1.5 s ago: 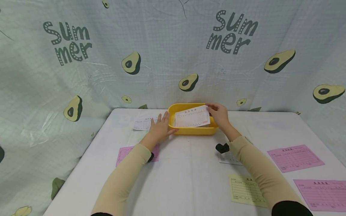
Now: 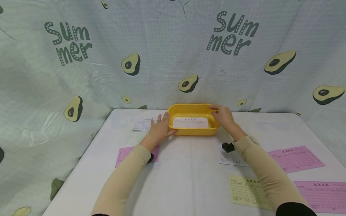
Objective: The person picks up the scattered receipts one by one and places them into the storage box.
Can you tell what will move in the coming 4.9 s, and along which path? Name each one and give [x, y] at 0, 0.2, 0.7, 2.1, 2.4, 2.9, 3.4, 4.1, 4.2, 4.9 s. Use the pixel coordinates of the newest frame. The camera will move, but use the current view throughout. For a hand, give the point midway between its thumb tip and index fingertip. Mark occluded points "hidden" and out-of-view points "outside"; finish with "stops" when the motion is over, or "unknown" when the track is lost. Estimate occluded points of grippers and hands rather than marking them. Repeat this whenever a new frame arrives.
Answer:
white receipt with dark print: [232, 158] [232, 158] [232, 158] [232, 158] [232, 158] [232, 158] [243, 156] [243, 156] [243, 156] [240, 151]
right hand: [209, 110] [210, 109] [216, 112] [242, 139] [248, 142] [256, 149] [257, 153] [255, 152] [254, 152] [251, 143]

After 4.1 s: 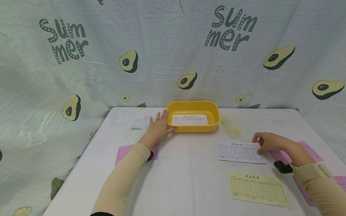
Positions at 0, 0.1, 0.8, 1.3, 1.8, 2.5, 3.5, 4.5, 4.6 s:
white receipt with dark print: [241, 152] [241, 152] [239, 148] [241, 145] [242, 141] [242, 127] [228, 107] [207, 109] [205, 109]
right hand: [254, 149] [253, 148] [250, 140] [252, 133] [254, 128] [256, 114] [244, 100] [223, 102] [221, 102]

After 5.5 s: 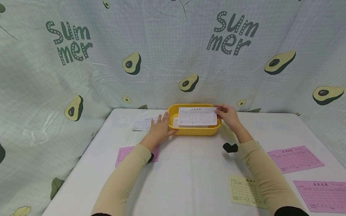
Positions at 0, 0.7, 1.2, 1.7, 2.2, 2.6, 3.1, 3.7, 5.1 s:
white receipt with dark print: [198, 116] [194, 119] [192, 119] [191, 122] stops
right hand: [212, 108] [206, 110] [205, 111] [202, 112] [201, 112] [202, 115] [207, 126] [215, 145] [251, 173]

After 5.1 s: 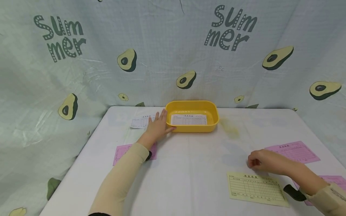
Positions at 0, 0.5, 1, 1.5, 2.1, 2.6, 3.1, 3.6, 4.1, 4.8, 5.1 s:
yellow receipt: [257, 189] [257, 189] [252, 186] [252, 187] [253, 186] [259, 185] [259, 178] [254, 166] [255, 153] [248, 142] [241, 133]
right hand: [249, 170] [258, 174] [263, 182] [265, 181] [265, 181] [267, 177] [262, 164] [261, 154] [263, 142] [255, 131] [251, 124]

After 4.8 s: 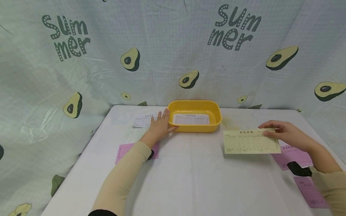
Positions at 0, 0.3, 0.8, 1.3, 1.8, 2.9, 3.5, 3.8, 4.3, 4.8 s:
yellow receipt: [251, 142] [245, 133] [237, 125] [226, 119] [214, 115] [198, 113] [193, 117] [193, 118] stops
right hand: [259, 131] [254, 125] [245, 117] [234, 112] [222, 109] [206, 105] [199, 109] [200, 110] [201, 109] [205, 109]

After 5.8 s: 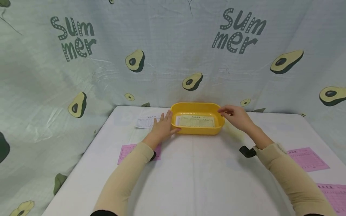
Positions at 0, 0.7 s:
right hand: [217, 113] [242, 113]

